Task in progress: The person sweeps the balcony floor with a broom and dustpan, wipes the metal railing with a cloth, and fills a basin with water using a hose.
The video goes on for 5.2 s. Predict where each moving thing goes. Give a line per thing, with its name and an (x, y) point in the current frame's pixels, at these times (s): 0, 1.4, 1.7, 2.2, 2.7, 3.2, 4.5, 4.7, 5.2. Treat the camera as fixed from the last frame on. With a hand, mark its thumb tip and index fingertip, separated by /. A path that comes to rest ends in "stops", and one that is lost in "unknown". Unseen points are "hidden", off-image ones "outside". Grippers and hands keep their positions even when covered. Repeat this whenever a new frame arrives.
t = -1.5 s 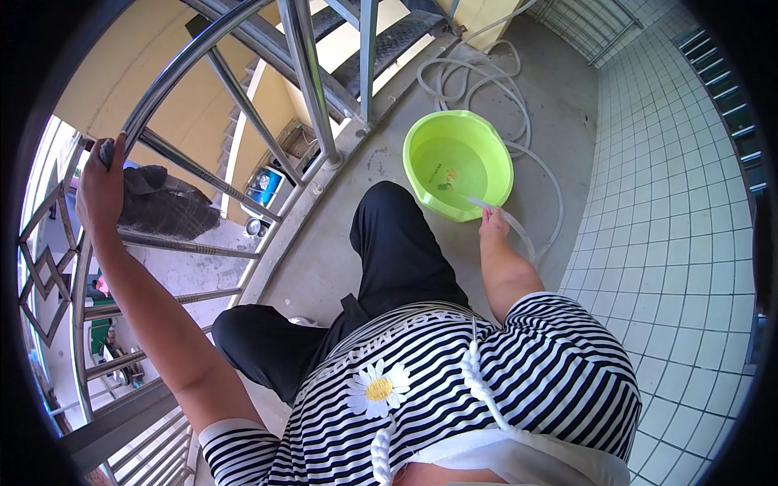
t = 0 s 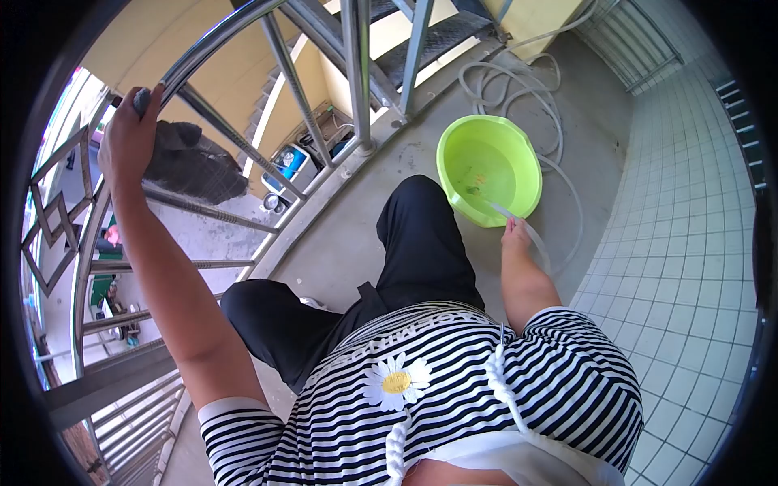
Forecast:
dark gray cloth: (192, 162) (188, 163) (189, 164) (179, 165) hidden hidden hidden hidden (173, 147)
translucent white water hose: (532, 236) (528, 230) (527, 229) (521, 225) (496, 210) (495, 203) (511, 97) (508, 97) (486, 203)
left hand: (159, 84)/(146, 94) (156, 87)/(144, 91) (153, 89)/(140, 91) (152, 99)/(147, 100) (153, 103)/(146, 109) (146, 108)/(145, 116) stops
right hand: (521, 213)/(518, 216) (520, 211)/(514, 216) (519, 212)/(513, 217) (512, 211)/(508, 214) (494, 215)/(498, 219) (487, 214)/(493, 212) (500, 213)/(503, 206) (504, 213)/(506, 206) (484, 219)/(487, 212)

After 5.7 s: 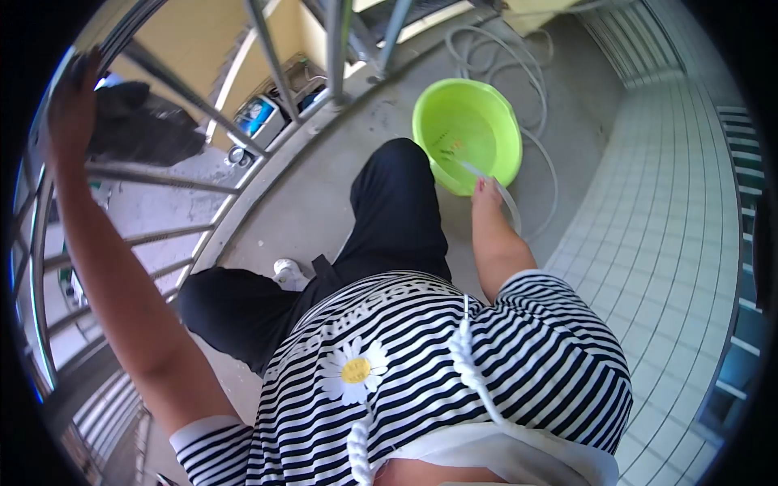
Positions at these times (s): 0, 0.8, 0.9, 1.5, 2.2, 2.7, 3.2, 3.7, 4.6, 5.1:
dark gray cloth: (140, 125) (139, 121) (139, 121) (140, 121) (138, 120) (140, 121) (138, 121) (135, 124) (90, 186) (63, 260)
translucent white water hose: (503, 194) (508, 197) (510, 197) (516, 199) (519, 199) (518, 201) (518, 200) (513, 197) (511, 196) (507, 198)
left hand: (92, 63)/(90, 54) (98, 48)/(86, 52) stops
right hand: (490, 173)/(488, 179) (497, 175)/(496, 179) (499, 176)/(497, 179) (508, 177)/(504, 180) (512, 178)/(506, 181) (510, 180)/(507, 182) (510, 180)/(504, 182) (510, 180)/(504, 182) (508, 181)/(499, 183) (503, 183)/(496, 187)

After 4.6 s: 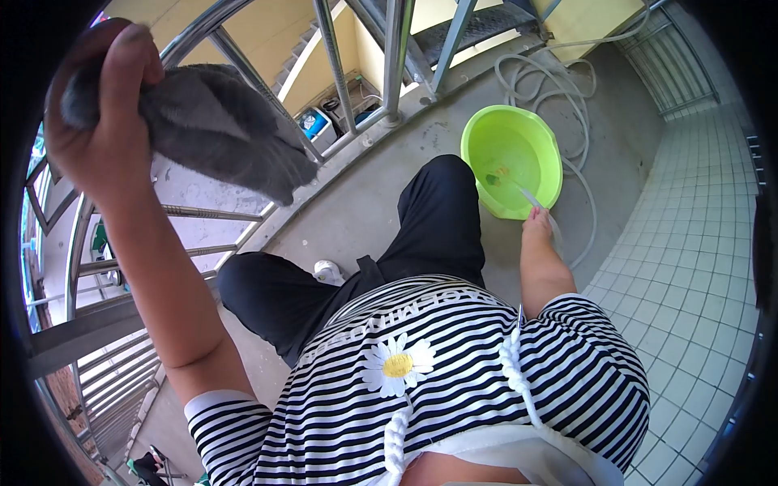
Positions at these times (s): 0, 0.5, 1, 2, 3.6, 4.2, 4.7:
dark gray cloth: (213, 125) (227, 143) (194, 251) (120, 160) (206, 135) (217, 139) (185, 92)
translucent white water hose: (550, 220) (545, 222) (547, 225) (545, 236) hidden (526, 204) (528, 205)
left hand: (142, 38)/(145, 24) (269, 256)/(249, 96) (262, 383)/(197, 256) (210, 329)/(153, 210) (154, 94)/(144, 73) (181, 92)/(148, 66) (184, 96)/(148, 67)

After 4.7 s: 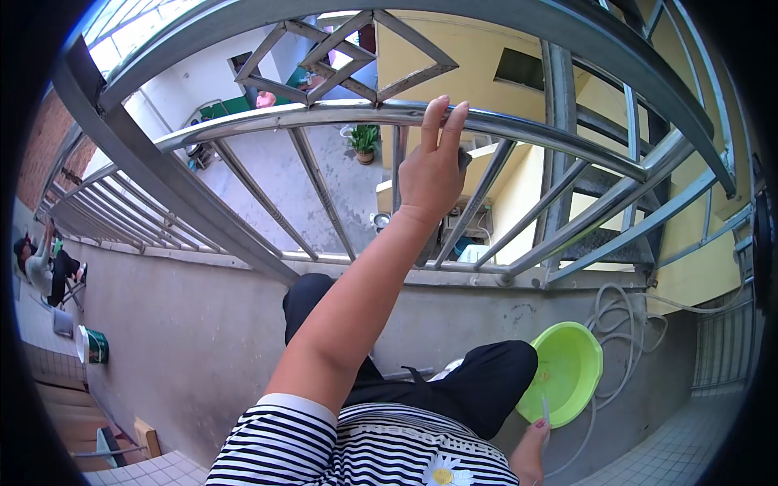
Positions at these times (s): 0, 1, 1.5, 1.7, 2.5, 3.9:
dark gray cloth: (463, 162) (464, 161) (458, 213) (477, 222) (477, 235) (481, 232)
translucent white water hose: (546, 416) (547, 414) (545, 427) (545, 437) stops
left hand: (453, 159)/(464, 108) (455, 156)/(464, 108) (454, 144)/(459, 106) (473, 144)/(482, 107) (476, 147)/(490, 108) (480, 145)/(491, 109)

